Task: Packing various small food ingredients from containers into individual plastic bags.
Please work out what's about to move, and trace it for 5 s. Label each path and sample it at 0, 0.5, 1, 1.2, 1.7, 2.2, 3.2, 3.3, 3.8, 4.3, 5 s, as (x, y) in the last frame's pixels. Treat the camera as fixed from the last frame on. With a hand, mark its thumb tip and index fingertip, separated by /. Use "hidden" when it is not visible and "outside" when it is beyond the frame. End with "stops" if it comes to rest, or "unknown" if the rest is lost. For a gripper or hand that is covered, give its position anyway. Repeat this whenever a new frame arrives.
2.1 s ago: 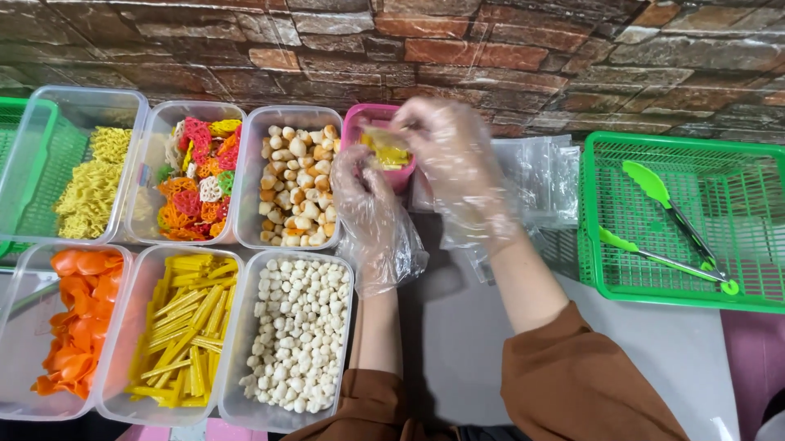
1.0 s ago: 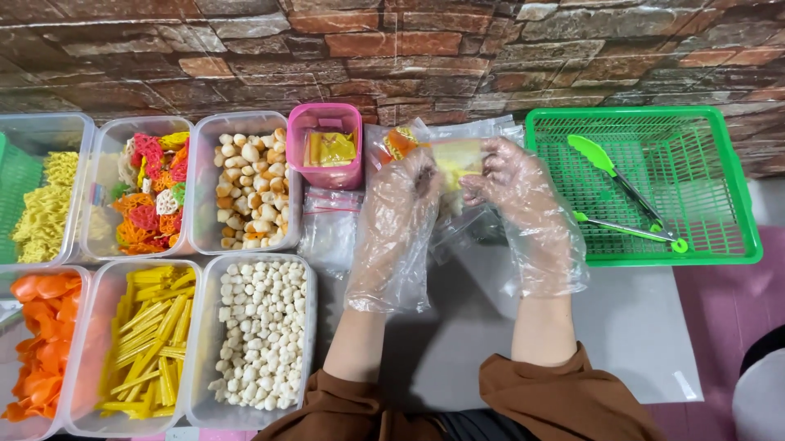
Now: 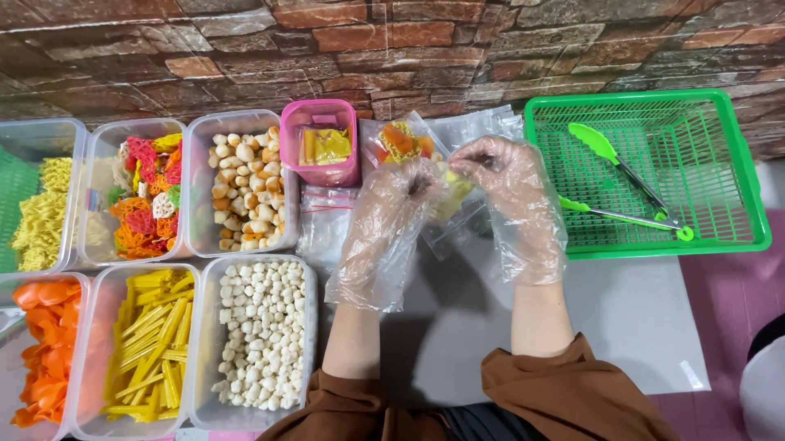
small yellow seasoning packet: (451, 189) (432, 170) (438, 179) (437, 180) (430, 170) (428, 173) (433, 165) (431, 164) (440, 154) (428, 161) (443, 167)
left hand: (438, 190)/(439, 188) (435, 178)/(432, 171) (449, 167)/(438, 165) (444, 162)/(435, 160) (429, 152)/(427, 149) (414, 160)/(422, 152) (427, 162)/(414, 150) (427, 159)/(414, 150) (426, 163)/(419, 144) (429, 161)/(407, 134) (445, 176)/(427, 149)
right hand: (444, 169)/(447, 157) (441, 166)/(438, 145) (442, 171)/(446, 155) (441, 169)/(445, 153) (437, 173)/(443, 154) (447, 169)/(435, 161) (445, 157)/(447, 149) (441, 160)/(443, 145) (442, 162)/(450, 147) (461, 155)/(438, 148) (436, 178)/(438, 156)

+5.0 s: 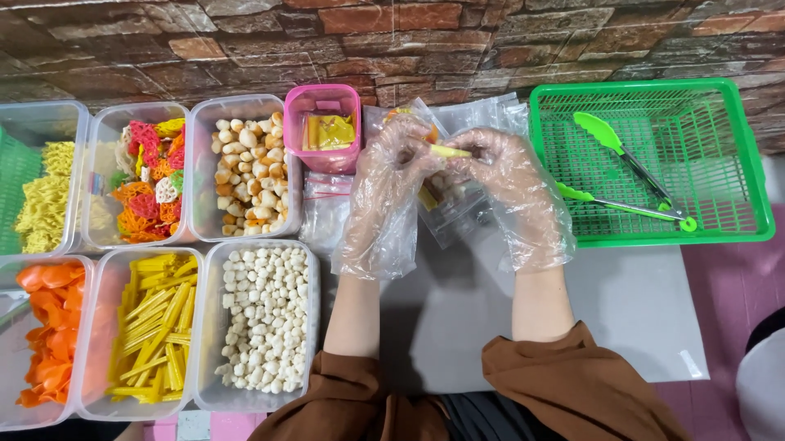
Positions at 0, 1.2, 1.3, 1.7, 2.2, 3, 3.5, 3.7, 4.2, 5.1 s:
small yellow seasoning packet: (449, 152) (467, 243) (467, 240) (460, 242) (457, 225) (448, 212) (448, 198) (446, 190) (444, 192) (439, 201)
left hand: (451, 161)/(433, 133) (416, 220)/(419, 226) (424, 224)/(427, 224) (416, 212)/(413, 208) (426, 217)/(426, 217) (425, 217)/(428, 233) (419, 215)/(420, 212) (420, 217)/(422, 223) (423, 204)/(428, 215) (402, 214)/(415, 219)
right hand: (442, 163)/(444, 141) (476, 247)/(479, 247) (477, 243)/(480, 243) (478, 243)/(469, 237) (477, 231)/(473, 224) (477, 240)/(451, 223) (469, 237)/(444, 209) (471, 232)/(441, 201) (468, 238)/(436, 208) (497, 235)/(517, 197)

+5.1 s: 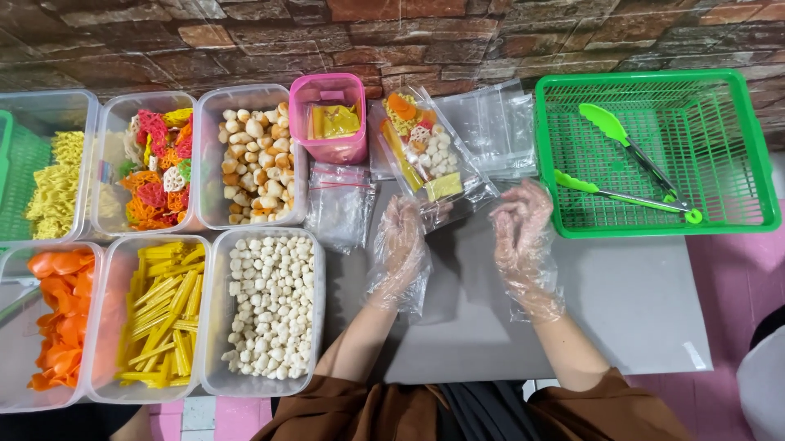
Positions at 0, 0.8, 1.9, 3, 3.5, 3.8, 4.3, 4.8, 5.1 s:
small yellow seasoning packet: (443, 187) (455, 189) (456, 192) (450, 194) (450, 196) stops
left hand: (406, 200)/(419, 205) (445, 205)/(420, 194) (450, 201)/(443, 212) (456, 206)/(440, 210) (455, 208)/(448, 211) (458, 212)/(448, 217) stops
right hand: (501, 221)/(521, 184) (463, 191)/(466, 200) (468, 222)/(464, 191) (456, 188)/(462, 196) (473, 229)/(469, 210) (470, 204)/(471, 208) (471, 205)/(471, 207) (480, 196)/(484, 205) (481, 197)/(488, 207)

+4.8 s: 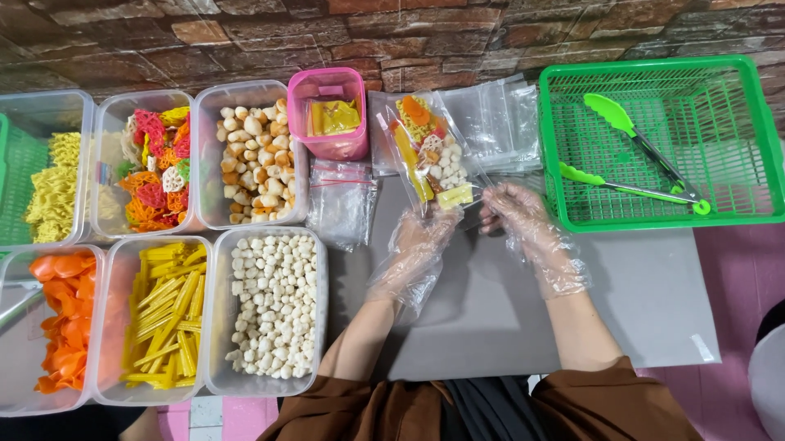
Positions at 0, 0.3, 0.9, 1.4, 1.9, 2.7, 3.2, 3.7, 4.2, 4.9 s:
left hand: (459, 212)/(448, 216) (460, 212)/(450, 217) (457, 212)/(445, 209) (461, 215)/(448, 213) (464, 214)/(451, 214) (462, 212)/(450, 215) (459, 211)/(446, 207) (461, 213)/(450, 208) (448, 209)/(446, 220) (441, 210)/(445, 228)
right hand: (484, 192)/(488, 201) (485, 193)/(492, 202) (474, 196)/(476, 203) (473, 202)/(470, 214) (474, 200)/(470, 212) (483, 197)/(487, 205) (466, 206)/(468, 214) (469, 206)/(462, 215) (484, 192)/(479, 197) (465, 214)/(465, 214)

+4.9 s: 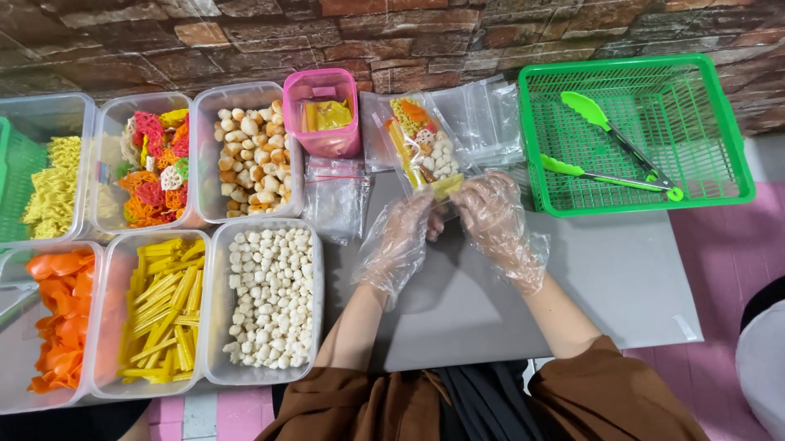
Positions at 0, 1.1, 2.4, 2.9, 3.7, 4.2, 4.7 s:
small yellow seasoning packet: (446, 186) (453, 167) (448, 141) (449, 146) (441, 141) (441, 139) (447, 146)
clear zip pouch of mixed ingredients: (424, 149) (445, 214) (442, 190) (443, 196) (439, 190) (440, 188) (437, 194)
left hand: (432, 193)/(437, 211) (458, 150)/(448, 154) (433, 134)/(434, 124) (438, 130)/(441, 121) (428, 127)/(433, 124) (431, 125)/(432, 122) (439, 129)/(438, 124)
right hand: (455, 197)/(455, 197) (452, 157)/(447, 150) (461, 132)/(452, 121) (464, 140)/(465, 138) (467, 138)/(466, 123) (467, 133)/(455, 116) (451, 139)/(445, 129)

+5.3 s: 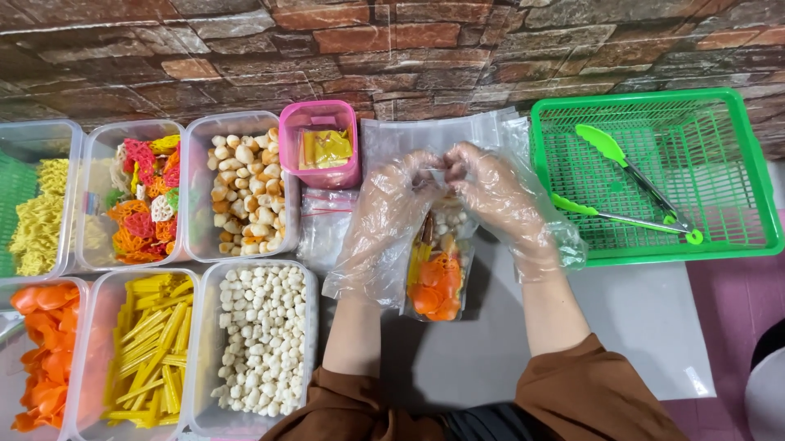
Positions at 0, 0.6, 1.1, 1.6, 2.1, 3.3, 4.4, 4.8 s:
left hand: (442, 191)/(446, 168) (440, 193)/(445, 164) (444, 181)/(433, 185) (438, 175)/(429, 182) (435, 173)/(430, 177) (440, 177)/(441, 178) (442, 193)/(441, 185) (442, 192)/(441, 185)
right hand: (450, 190)/(439, 170) (452, 186)/(439, 173) (452, 183)/(445, 169) (446, 183)/(439, 164) (450, 177)/(443, 163) (450, 166)/(448, 157) (470, 184)/(467, 168) (456, 187)/(450, 183)

